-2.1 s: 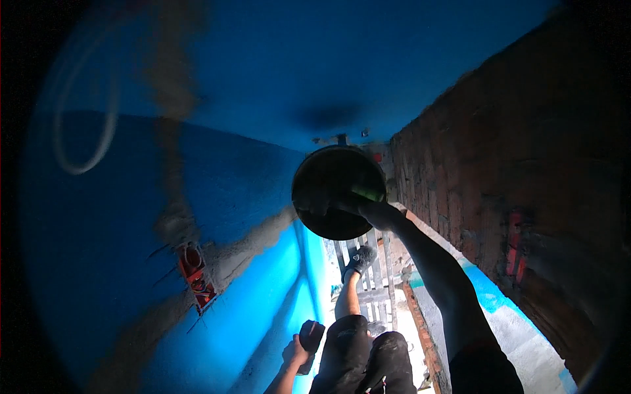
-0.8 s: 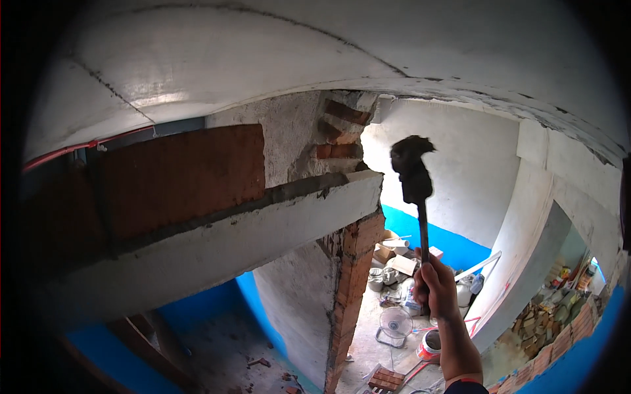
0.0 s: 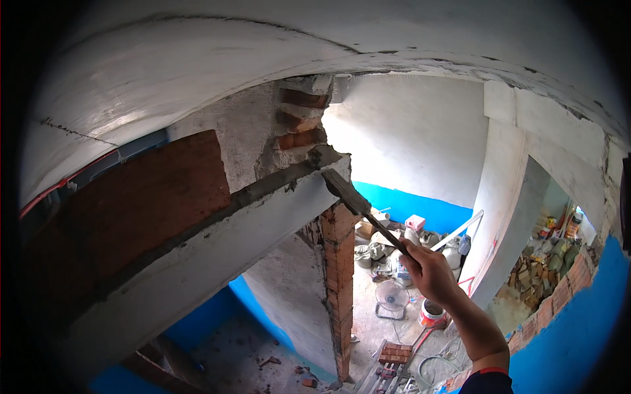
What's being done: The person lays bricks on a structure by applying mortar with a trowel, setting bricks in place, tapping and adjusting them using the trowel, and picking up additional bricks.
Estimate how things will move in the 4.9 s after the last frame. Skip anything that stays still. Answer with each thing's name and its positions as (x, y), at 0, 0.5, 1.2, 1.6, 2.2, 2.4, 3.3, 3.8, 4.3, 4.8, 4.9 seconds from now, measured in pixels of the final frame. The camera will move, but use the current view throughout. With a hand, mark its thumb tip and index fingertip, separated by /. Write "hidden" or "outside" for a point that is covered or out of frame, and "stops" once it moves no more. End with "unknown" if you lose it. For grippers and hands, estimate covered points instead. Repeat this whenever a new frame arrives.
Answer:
steel brick trowel: (367, 214) (350, 180) (339, 208) (357, 300) (395, 288) (393, 293) (389, 295) (405, 244) (379, 146) (342, 149) (349, 143)
red clay brick: hidden hidden hidden hidden (361, 158) (319, 130) (260, 147) (269, 147) (257, 151) stops
left hand: outside/(259, 384) (290, 390)/(275, 375) outside outside (345, 177)/(344, 127) (326, 131)/(318, 91) (260, 144)/(257, 118) (270, 148)/(267, 116) (252, 150)/(251, 119) stops
right hand: (404, 257)/(404, 238) (366, 226)/(368, 212) (368, 259)/(370, 240) (377, 338)/(380, 322) (398, 327)/(399, 317) (399, 329)/(399, 321) (402, 330)/(401, 323) (425, 281)/(412, 274) (402, 195)/(389, 176) (367, 188)/(354, 167) (367, 186)/(355, 167)

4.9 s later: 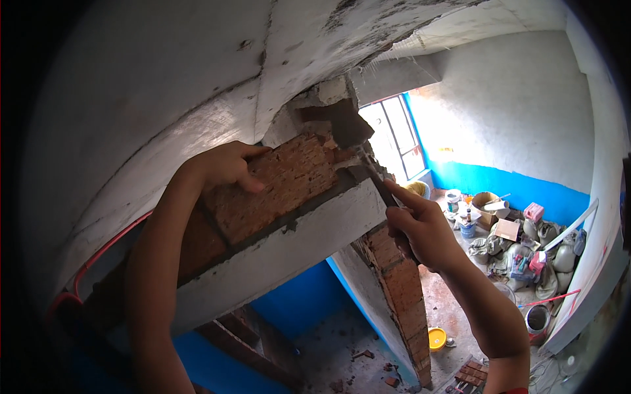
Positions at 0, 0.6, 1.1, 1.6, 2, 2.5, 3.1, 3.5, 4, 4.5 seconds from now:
steel brick trowel: (366, 161) (358, 177) (358, 172) (388, 158) (366, 177) (365, 176) (357, 178) (359, 180) (329, 278) (296, 288)
left hand: (256, 195)/(267, 157) (255, 196)/(267, 160) (252, 200)/(263, 161) (262, 187)/(268, 158) (264, 185)/(271, 160) (270, 186)/(274, 158) (277, 191)/(277, 158) stops
right hand: (389, 216)/(385, 186) (394, 223)/(387, 195) (390, 224)/(381, 198) (408, 211)/(401, 184) (391, 230)/(383, 205) (393, 235)/(386, 210) (395, 237)/(389, 209) (394, 238)/(389, 211) (367, 320)/(363, 315) (339, 311)/(347, 310)

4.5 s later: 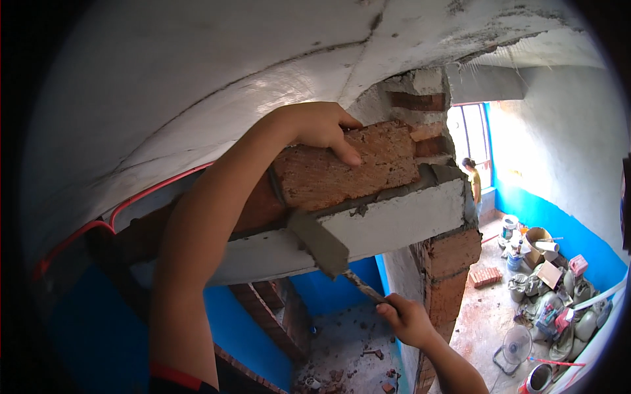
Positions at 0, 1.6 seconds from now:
steel brick trowel: (345, 272) (463, 282)
red clay brick: (345, 165) (376, 162)
left hand: (354, 168)/(358, 135) (340, 195)/(338, 151)
right hand: (380, 307)/(386, 309) (461, 325)/(441, 340)

